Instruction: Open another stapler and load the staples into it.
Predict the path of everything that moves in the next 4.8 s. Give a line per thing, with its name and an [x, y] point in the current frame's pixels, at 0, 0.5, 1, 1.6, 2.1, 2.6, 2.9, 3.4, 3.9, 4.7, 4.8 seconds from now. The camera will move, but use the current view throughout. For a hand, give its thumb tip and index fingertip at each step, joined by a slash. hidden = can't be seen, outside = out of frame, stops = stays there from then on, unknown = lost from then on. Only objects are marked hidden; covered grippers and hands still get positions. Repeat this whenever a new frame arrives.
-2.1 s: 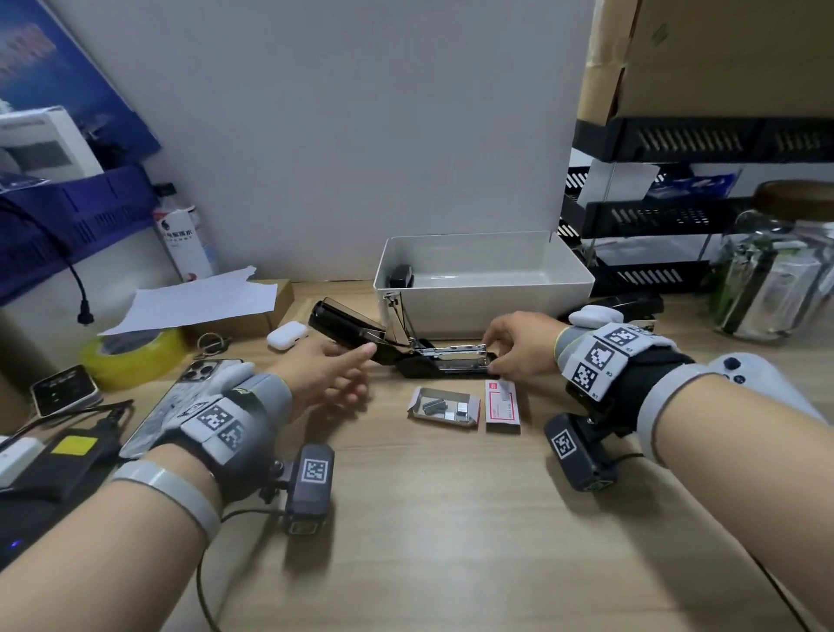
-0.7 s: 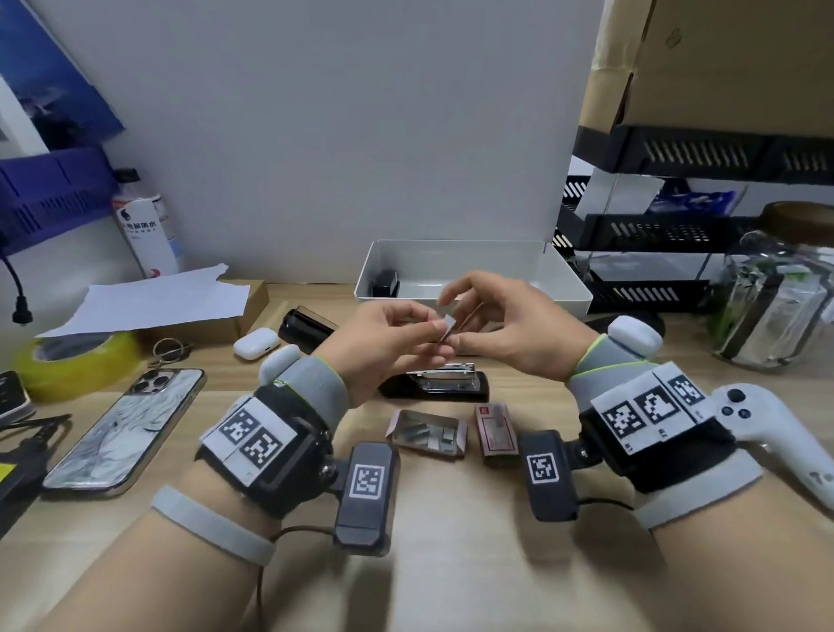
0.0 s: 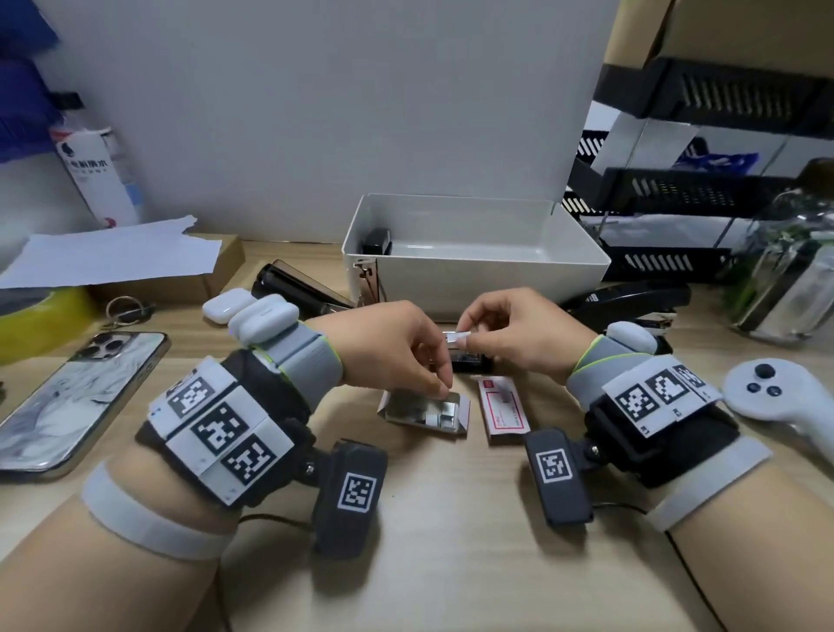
short silver staple strip: [457, 339] [449, 336] [454, 338] hidden hidden [436, 350] [434, 339] [441, 315] [432, 328] stops
short silver staple strip: hidden hidden hidden hidden hidden [432, 351] [429, 336] [422, 314] [419, 292] [421, 303] [421, 304]
left hand: [454, 384]/[450, 382] [433, 410]/[434, 396] [430, 419]/[435, 401] [411, 408]/[409, 399] [423, 410]/[412, 399] [438, 366]/[430, 369] [434, 352]/[429, 319] [414, 310]/[427, 314] [410, 286]/[420, 296] [416, 295]/[421, 303] [416, 296]/[421, 304]
right hand: [456, 339]/[462, 336] [459, 336]/[465, 333] [460, 341]/[467, 336] [434, 408]/[437, 396] [436, 418]/[429, 392] [450, 354]/[438, 334] [437, 343]/[432, 329] [449, 321]/[443, 319] [436, 336]/[437, 334] stops

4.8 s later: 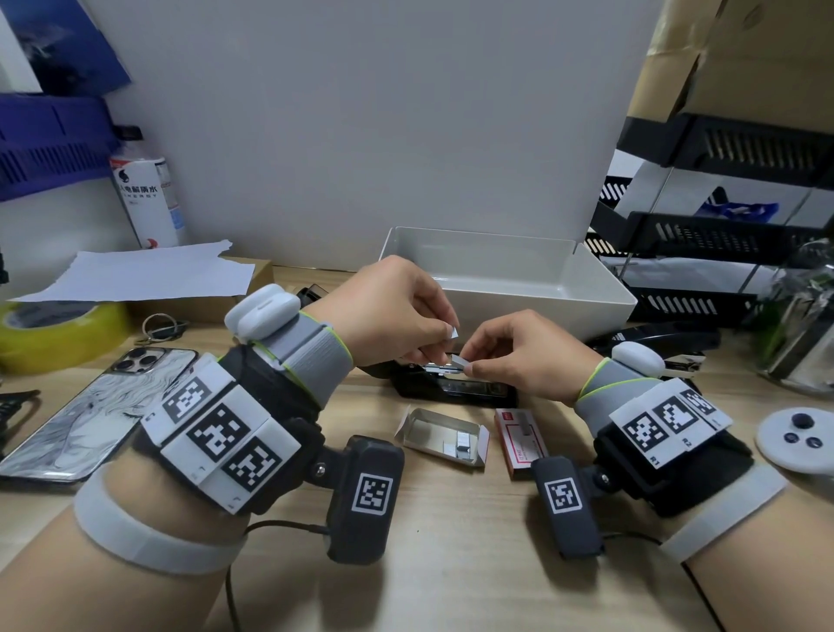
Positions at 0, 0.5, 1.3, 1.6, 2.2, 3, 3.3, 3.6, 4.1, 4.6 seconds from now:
black stapler with grey top: [443, 384] [443, 384] [443, 384] [443, 384] [443, 384] [443, 384] [443, 384] [443, 384] [411, 373] [404, 368]
short silver staple strip: [452, 334] [453, 336] [453, 336] [452, 336] [451, 332] [449, 331] [444, 303] [465, 312] [435, 363] [430, 364]
left hand: [448, 326]/[452, 334] [449, 329]/[453, 337] [448, 327]/[452, 337] [449, 327]/[453, 337] [445, 327]/[452, 333] [440, 316]/[442, 301] [441, 314]/[446, 296] [421, 294]/[436, 285] [391, 316]/[381, 283] [347, 324]/[346, 299]
right hand: [462, 368]/[465, 364] [500, 365]/[458, 371] [512, 355]/[475, 370] [514, 358]/[466, 373] [470, 394]/[423, 371] [452, 338]/[455, 321] [451, 325]/[453, 301] [464, 322]/[467, 305] [451, 369]/[440, 358] [448, 371]/[437, 361]

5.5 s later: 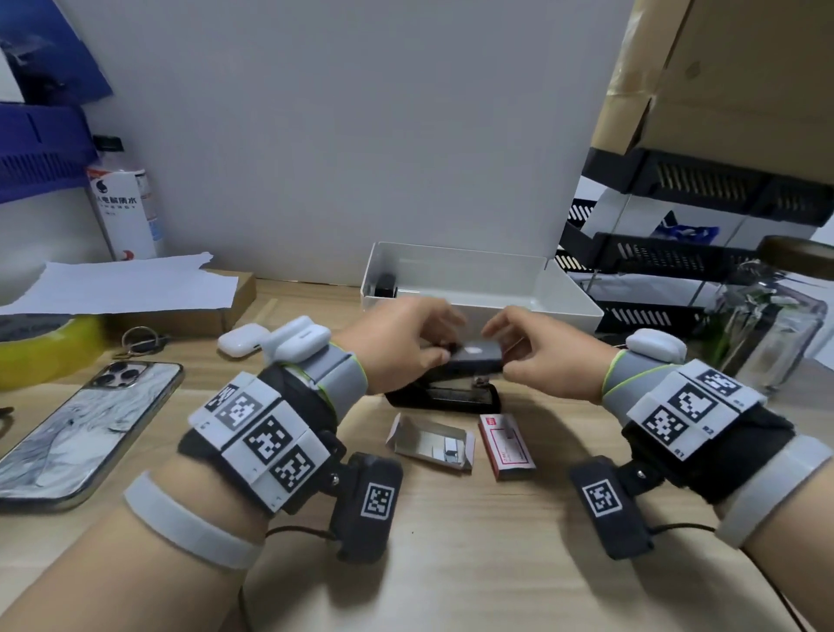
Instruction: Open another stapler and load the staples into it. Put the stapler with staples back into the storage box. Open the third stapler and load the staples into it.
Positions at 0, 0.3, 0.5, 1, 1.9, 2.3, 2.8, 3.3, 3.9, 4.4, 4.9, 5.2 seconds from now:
black stapler with grey top: [450, 377] [451, 377] [451, 383] [431, 377] [416, 252] [396, 283] [413, 281] stops
black stapler with sliding magazine: [637, 346] [637, 346] [637, 346] [637, 346] [637, 346] [637, 346] [637, 346] [620, 361] [477, 362] [456, 369] [486, 359] [463, 357]
left hand: [445, 354]/[464, 327] [423, 357]/[462, 350] [423, 366]/[463, 355] [341, 309]/[355, 305] [308, 299]/[312, 299] [309, 301]/[316, 299] [343, 317]/[352, 319] [388, 340]/[392, 340] [416, 386]/[420, 363] [420, 386]/[421, 367] [456, 380]/[448, 360] [429, 376]/[427, 357]
right hand: [504, 368]/[487, 342] [502, 361]/[467, 345] [486, 378]/[468, 356] [456, 411]/[451, 364] [413, 251]/[426, 256] [395, 275]/[405, 279] [547, 295]/[549, 304] [625, 362]/[618, 351] [475, 358]/[454, 336] [447, 363]/[405, 365] [515, 395]/[508, 383] [526, 392]/[527, 382]

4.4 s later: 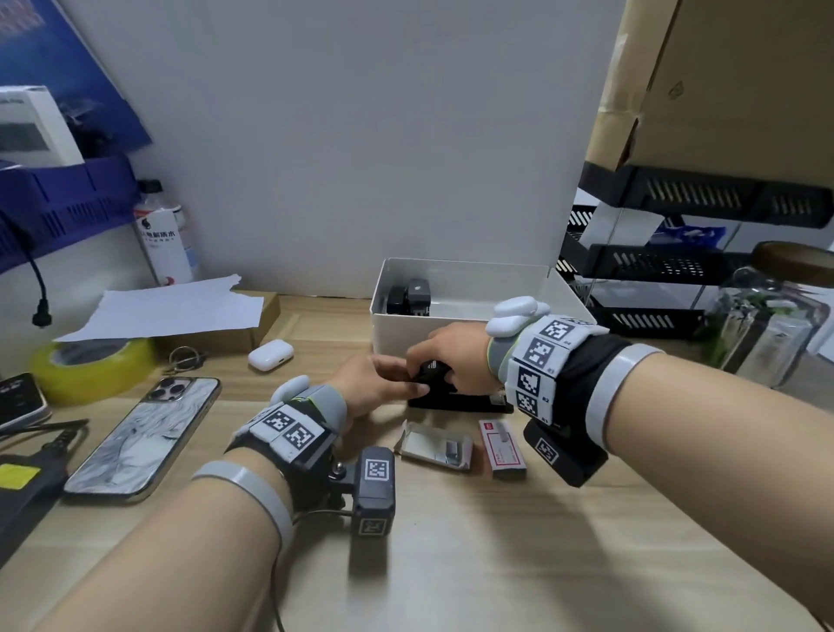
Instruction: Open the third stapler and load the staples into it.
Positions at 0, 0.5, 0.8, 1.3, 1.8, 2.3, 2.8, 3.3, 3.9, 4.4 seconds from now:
black stapler with sliding magazine: [446, 388] [465, 378] [443, 377] [438, 388] [452, 387] stops
small silver staple pieces: [452, 452] [452, 452] [452, 452] [452, 452] [446, 460] [446, 452] [443, 408] [451, 407] [469, 409] [501, 380]
left hand: [426, 396]/[426, 378] [456, 391]/[451, 371] [432, 387]/[431, 370] [413, 374]/[387, 353] [439, 459]/[439, 450] [446, 452]/[444, 440] [430, 407]/[440, 408] [454, 403]/[482, 388] [485, 394]/[485, 400] [497, 385]/[491, 397]
right hand: [448, 375]/[412, 377] [512, 403]/[506, 392] [523, 400]/[525, 391] [498, 400]/[497, 394] [455, 461]/[451, 451] [456, 462]/[454, 440] [466, 406]/[463, 399] [465, 397]/[453, 395] [491, 404]/[479, 391] [503, 393]/[496, 379]

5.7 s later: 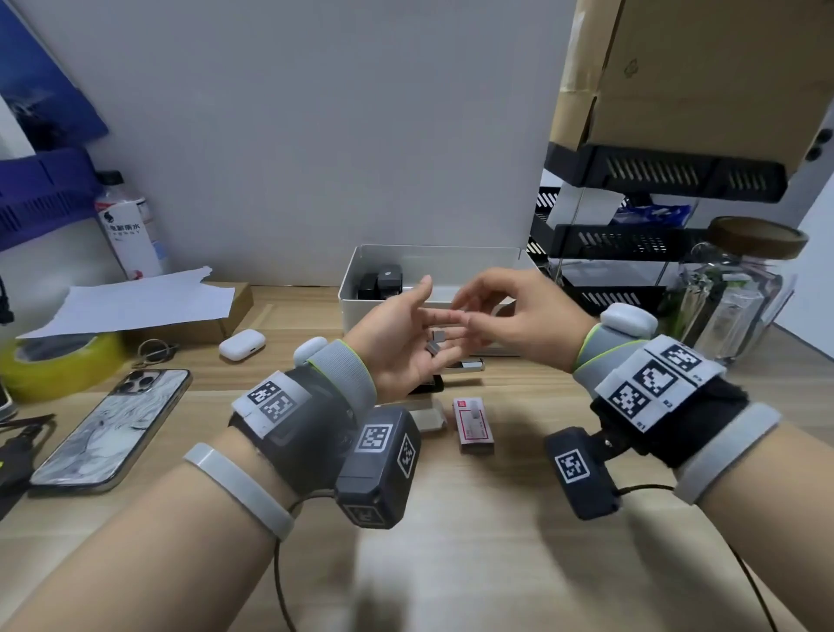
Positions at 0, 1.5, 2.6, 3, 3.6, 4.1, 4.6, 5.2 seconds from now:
black stapler with sliding magazine: [430, 382] [430, 382] [430, 382] [430, 382] [430, 382] [430, 382] [430, 382] [393, 358]
small silver staple pieces: [434, 345] [388, 322] [388, 325] [390, 330] [411, 319] [429, 311] [445, 319] [438, 364]
left hand: [431, 278]/[474, 321] [390, 268]/[410, 289] [388, 278]/[402, 298] [391, 275]/[411, 296] [399, 257]/[436, 286] [408, 264]/[451, 290] [406, 282]/[415, 287] [420, 344]/[417, 331]
right hand: [463, 317]/[457, 311] [460, 358]/[459, 357] [450, 367]/[451, 364] [460, 361]/[455, 354] [412, 339]/[411, 324] [433, 314]/[429, 299] [447, 320]/[442, 316] [442, 364]/[435, 362]

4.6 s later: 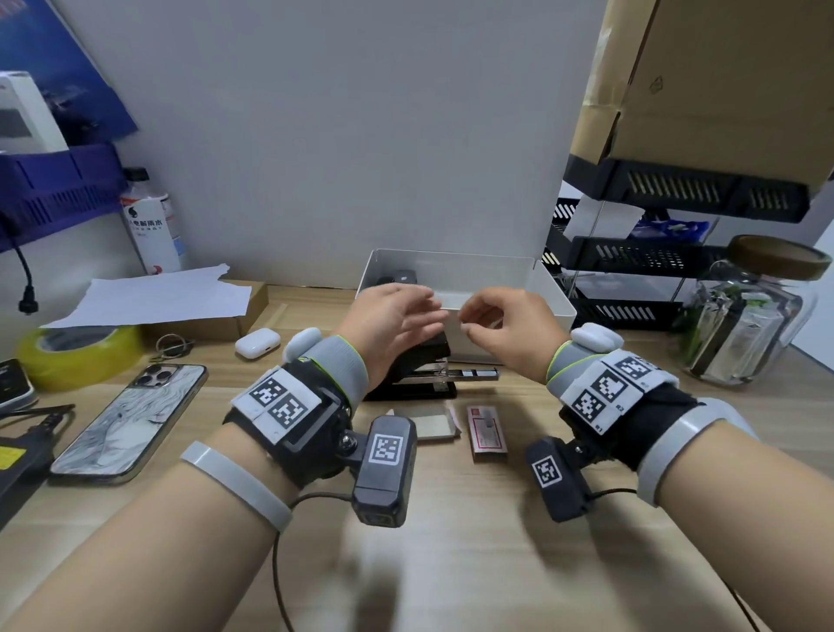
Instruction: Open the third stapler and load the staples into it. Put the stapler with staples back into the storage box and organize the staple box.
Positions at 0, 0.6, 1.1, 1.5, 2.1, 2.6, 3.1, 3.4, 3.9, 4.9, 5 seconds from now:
black stapler with sliding magazine: [420, 369] [415, 364] [413, 364] [414, 365] [416, 369] [410, 351] [426, 277] [424, 284] stops
cardboard staple box inner tray: [433, 424] [433, 424] [433, 424] [433, 424] [433, 424] [433, 424] [433, 424] [433, 424] [433, 424] [418, 357] [420, 360]
red and white staple box sleeve: [486, 431] [486, 431] [486, 431] [486, 431] [486, 431] [486, 431] [486, 431] [486, 431] [486, 431] [472, 364] [469, 365]
small silver staple pieces: [463, 326] [453, 370] [468, 372] hidden hidden hidden hidden hidden hidden hidden hidden
left hand: [426, 288]/[435, 293] [436, 350]/[433, 337] [430, 360]/[423, 344] [431, 364]/[426, 348] [428, 368]/[426, 350] [336, 313]/[337, 319] [316, 314]/[318, 318] [319, 312]/[321, 320] [415, 375]/[409, 365] [422, 374]/[418, 353] [428, 376]/[424, 356]
right hand: [465, 327]/[460, 323] [457, 371]/[450, 368] [518, 360]/[495, 364] [484, 373]/[461, 361] [469, 361]/[452, 357] [411, 339]/[425, 340] [431, 255]/[438, 257] [417, 277]/[422, 271] [444, 365]/[470, 368] [463, 357]/[456, 353] [463, 356]/[457, 352]

